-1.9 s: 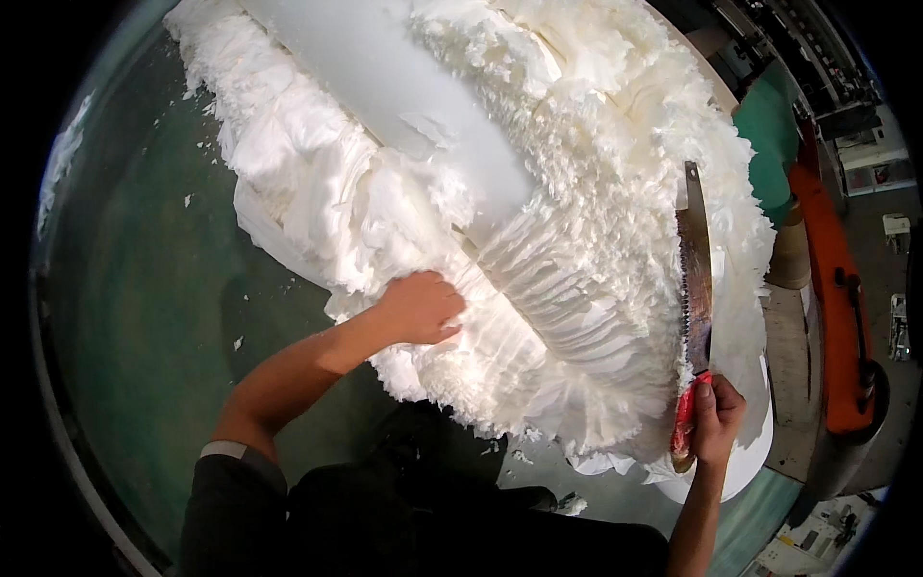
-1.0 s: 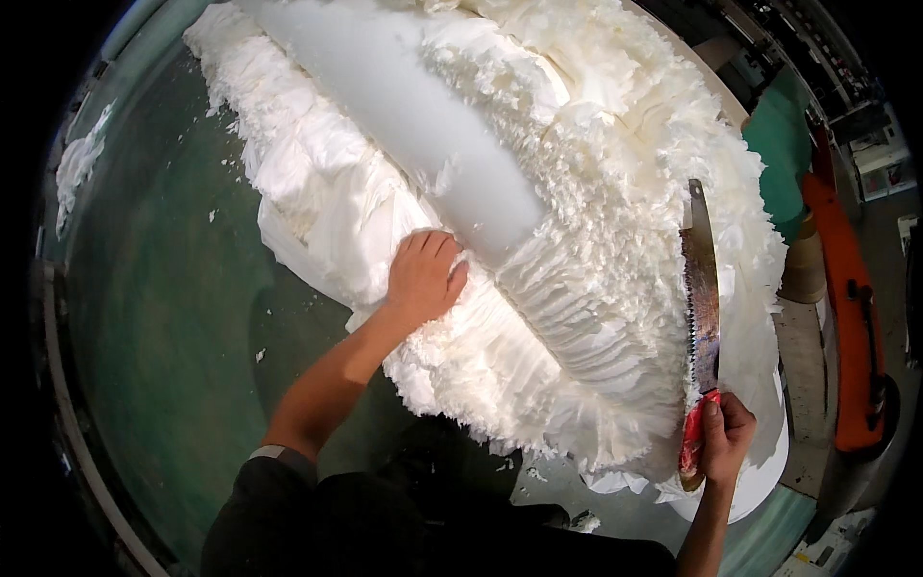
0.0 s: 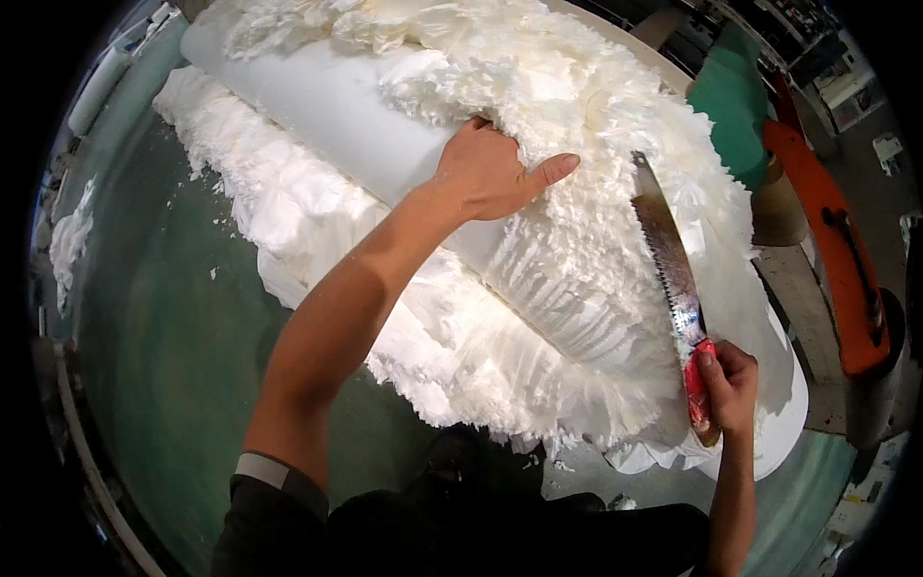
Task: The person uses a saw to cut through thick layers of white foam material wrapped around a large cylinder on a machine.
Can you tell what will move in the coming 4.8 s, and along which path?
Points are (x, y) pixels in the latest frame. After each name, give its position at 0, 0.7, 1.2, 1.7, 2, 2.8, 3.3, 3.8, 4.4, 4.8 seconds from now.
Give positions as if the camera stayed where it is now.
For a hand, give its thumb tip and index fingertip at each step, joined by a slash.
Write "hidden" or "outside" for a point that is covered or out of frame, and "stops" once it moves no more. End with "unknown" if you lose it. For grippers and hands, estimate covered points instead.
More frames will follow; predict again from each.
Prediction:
hand saw with red handle: (682, 296) (733, 328) (763, 321) (752, 313) (727, 304) (730, 320) (727, 320) (730, 312) (724, 312) (718, 315)
shredded white foam layers: (512, 231) (553, 246) (566, 245) (554, 237) (567, 249) (585, 267) (562, 234) (584, 245) (573, 255) (572, 252)
left hand: (554, 183)/(520, 158) (558, 143)/(508, 137) (546, 116)/(528, 125) (604, 69)/(587, 85) (563, 167)/(529, 162) (597, 177)/(544, 137) (567, 136)/(537, 135) (592, 131)/(581, 140) (573, 180)/(540, 214) (581, 189)/(558, 221)
right hand: (702, 355)/(696, 362) (743, 379)/(743, 383) (746, 403)/(746, 407) (744, 396)/(740, 401) (738, 382)/(736, 380) (741, 386)/(733, 382) (736, 382)/(728, 383) stops

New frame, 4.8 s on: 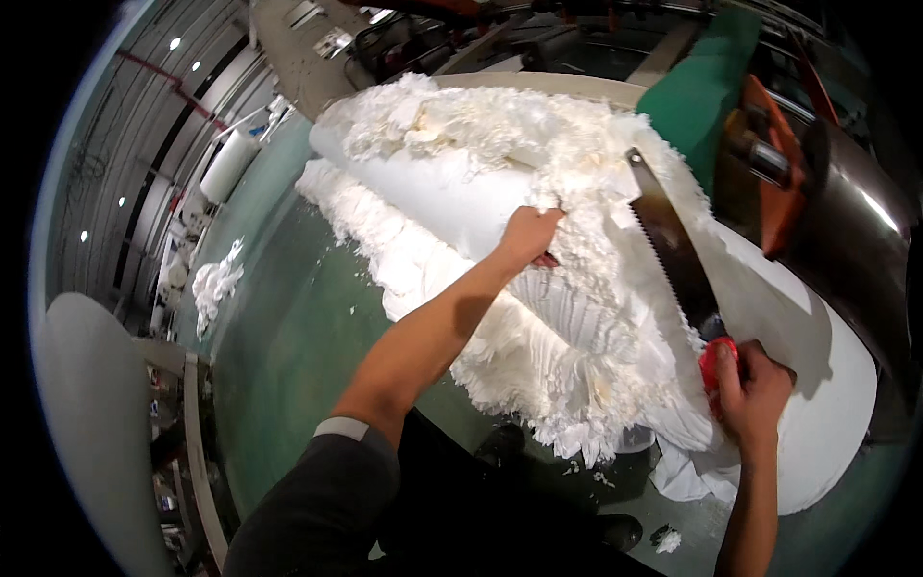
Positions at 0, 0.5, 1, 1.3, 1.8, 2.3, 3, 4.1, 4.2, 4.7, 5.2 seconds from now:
hand saw with red handle: (685, 281) (706, 272) (718, 276) (706, 276) (704, 277) (708, 272) (714, 335) (656, 302) (667, 319) (642, 314) (642, 309)
shredded white foam layers: (548, 252) (564, 257) (573, 263) (559, 261) (559, 264) (561, 268) (565, 285) stops
left hand: (559, 209)/(555, 238) (586, 179)/(592, 198) (603, 141)/(613, 159) (607, 170)/(580, 213) (594, 229)/(574, 241) (589, 235)/(572, 240) (631, 221)/(606, 210) (705, 221)/(715, 211) (725, 231)/(738, 221) (772, 276)/(780, 260) (722, 269)/(708, 259)
right hand: (727, 348)/(736, 358) (739, 351)/(742, 359) (742, 354)/(744, 364) (735, 348)/(743, 356) (735, 349)/(740, 356) (735, 348)/(741, 355) (737, 412)/(752, 400) (706, 369)/(708, 347) (699, 377)/(706, 349) (697, 359)/(695, 338) (683, 348)/(693, 339)

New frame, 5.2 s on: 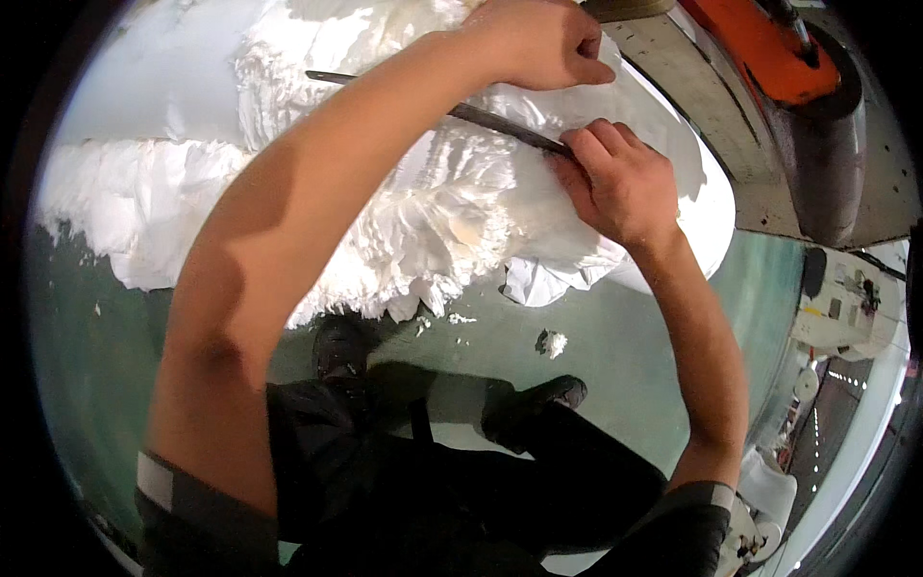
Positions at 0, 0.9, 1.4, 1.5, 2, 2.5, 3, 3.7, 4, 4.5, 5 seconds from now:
hand saw with red handle: (483, 118) (470, 118) (471, 137) (466, 135) (331, 113) (448, 121) (681, 261) (580, 181) (653, 239) (383, 93) (606, 210)
left hand: (605, 69)/(570, 55) (434, 122)/(404, 99) (416, 138)/(414, 122) (421, 134)/(419, 120) (299, 112)/(288, 108) (404, 121)/(409, 115) (661, 264)/(655, 258) (538, 179)/(539, 176) (655, 272)/(653, 264) (385, 110)/(374, 101) (618, 233)/(613, 228)
right hand: (560, 161)/(575, 150) (548, 146)/(542, 130) (563, 179)/(574, 166) (568, 180)/(582, 168) (466, 151)/(479, 132) (567, 176)/(563, 160) (692, 283)/(703, 274) (631, 230)/(631, 211) (684, 291)/(691, 282) (508, 150)/(515, 133) (665, 257)/(669, 239)

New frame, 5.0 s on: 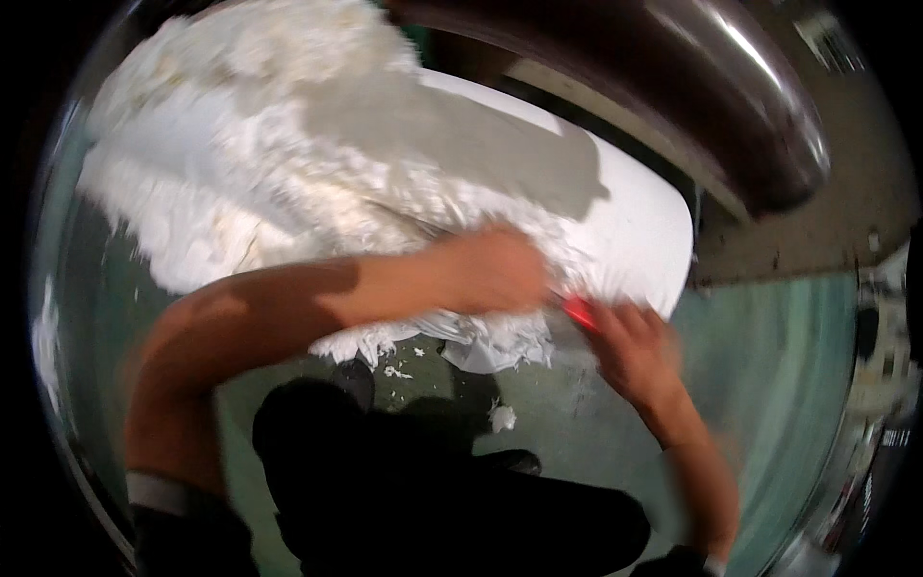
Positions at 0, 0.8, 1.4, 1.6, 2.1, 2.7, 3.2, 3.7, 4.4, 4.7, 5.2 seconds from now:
hand saw with red handle: (512, 271) (341, 192) (448, 236) (599, 332) (582, 325) (293, 170) (609, 327) (290, 181) (553, 308) (631, 347) (306, 173)
left hand: (525, 298)/(523, 293) (344, 212)/(345, 209) (452, 256)/(443, 251) (621, 375)/(609, 369) (577, 354)/(567, 341) (296, 177)/(293, 165) (613, 355)/(611, 348) (292, 187)/(282, 173) (550, 322)/(534, 314) (633, 380)/(631, 373) (311, 192)/(312, 185)
right hand: (596, 332)/(599, 309) (419, 250)/(432, 235) (540, 298)/(539, 284) (660, 392)/(664, 384) (645, 392)/(656, 384) (376, 209)/(372, 196) (660, 380)/(669, 374) (373, 229)/(384, 222) (616, 372)/(623, 355) (670, 398)/(681, 392) (378, 229)/(394, 219)

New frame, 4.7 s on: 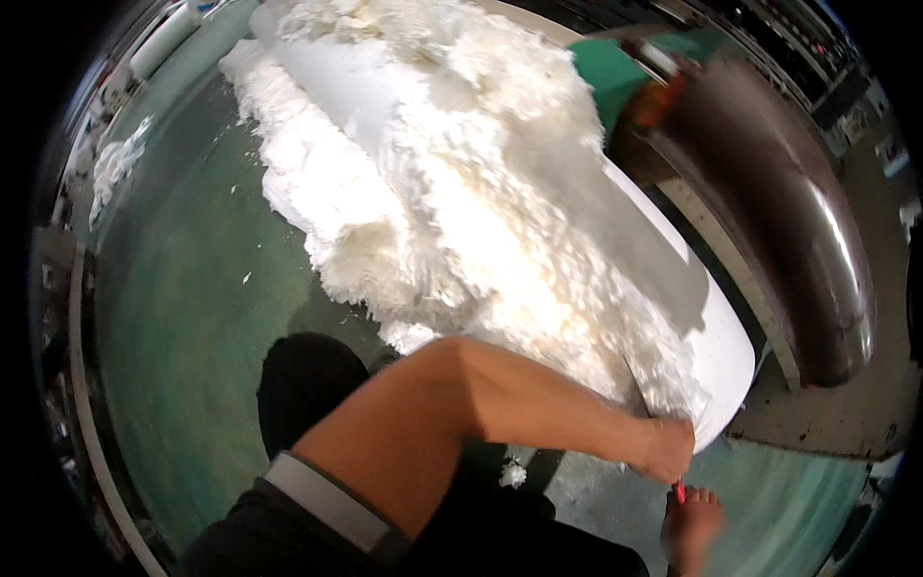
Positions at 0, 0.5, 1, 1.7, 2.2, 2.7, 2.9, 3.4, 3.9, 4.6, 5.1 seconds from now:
hand saw with red handle: (660, 440) (455, 185) (437, 154) (674, 479) (408, 133) (564, 298) (642, 419) (464, 197) (423, 145) (630, 442) (534, 310)
left hand: (652, 470)/(652, 462) (453, 202)/(456, 197) (437, 167)/(436, 157) (654, 505)/(662, 496) (410, 140)/(405, 129) (568, 320)/(561, 313) (635, 442)/(634, 430) (469, 220)/(465, 213) (424, 152)/(421, 143) (640, 463)/(641, 453) (538, 342)/(530, 331)
right hand: (676, 497)/(688, 494) (504, 259)/(523, 257) (484, 200)/(495, 203) (673, 534)/(682, 534) (445, 171)/(456, 169) (608, 385)/(622, 383) (652, 473)/(658, 461) (517, 280)/(534, 279) (457, 187)/(472, 186) (661, 497)/(668, 490) (582, 416)/(601, 416)

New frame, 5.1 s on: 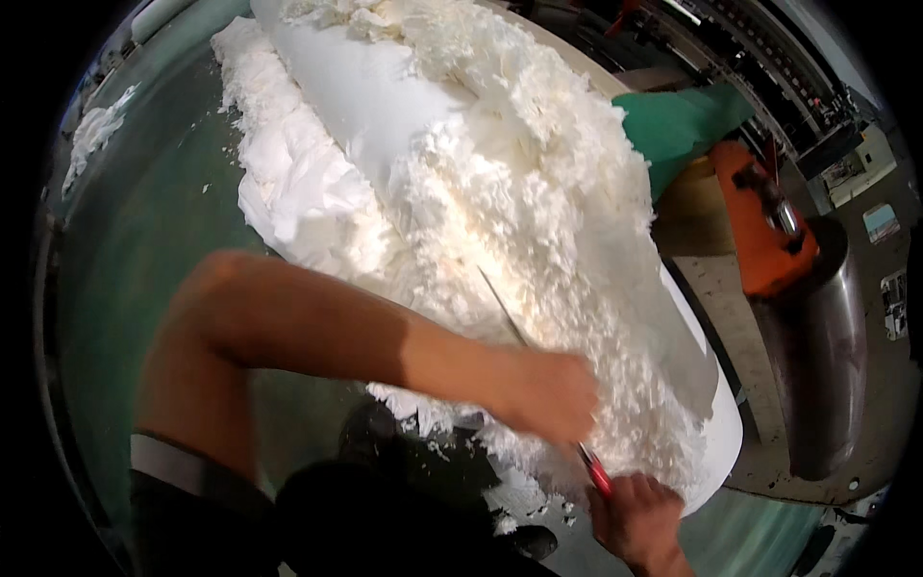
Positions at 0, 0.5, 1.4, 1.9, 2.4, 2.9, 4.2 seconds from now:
hand saw with red handle: (555, 397) (426, 199) (622, 475) (673, 421) (689, 429) (696, 426) (665, 414)
shredded white foam layers: (461, 216) (461, 216) (461, 216) (461, 216) (439, 250) (458, 301) (445, 269)
left hand: (563, 434)/(553, 420) (414, 201)/(415, 186) (635, 515)/(634, 508) (484, 364)/(531, 341) (468, 317)/(461, 301) (418, 413)/(428, 367) (470, 414)/(480, 383)
right hand: (596, 495)/(616, 496) (480, 265)/(480, 260) (657, 528)/(666, 526) (646, 507)/(661, 506) (661, 504)/(673, 491) (645, 506)/(669, 490) (647, 487)/(665, 477)

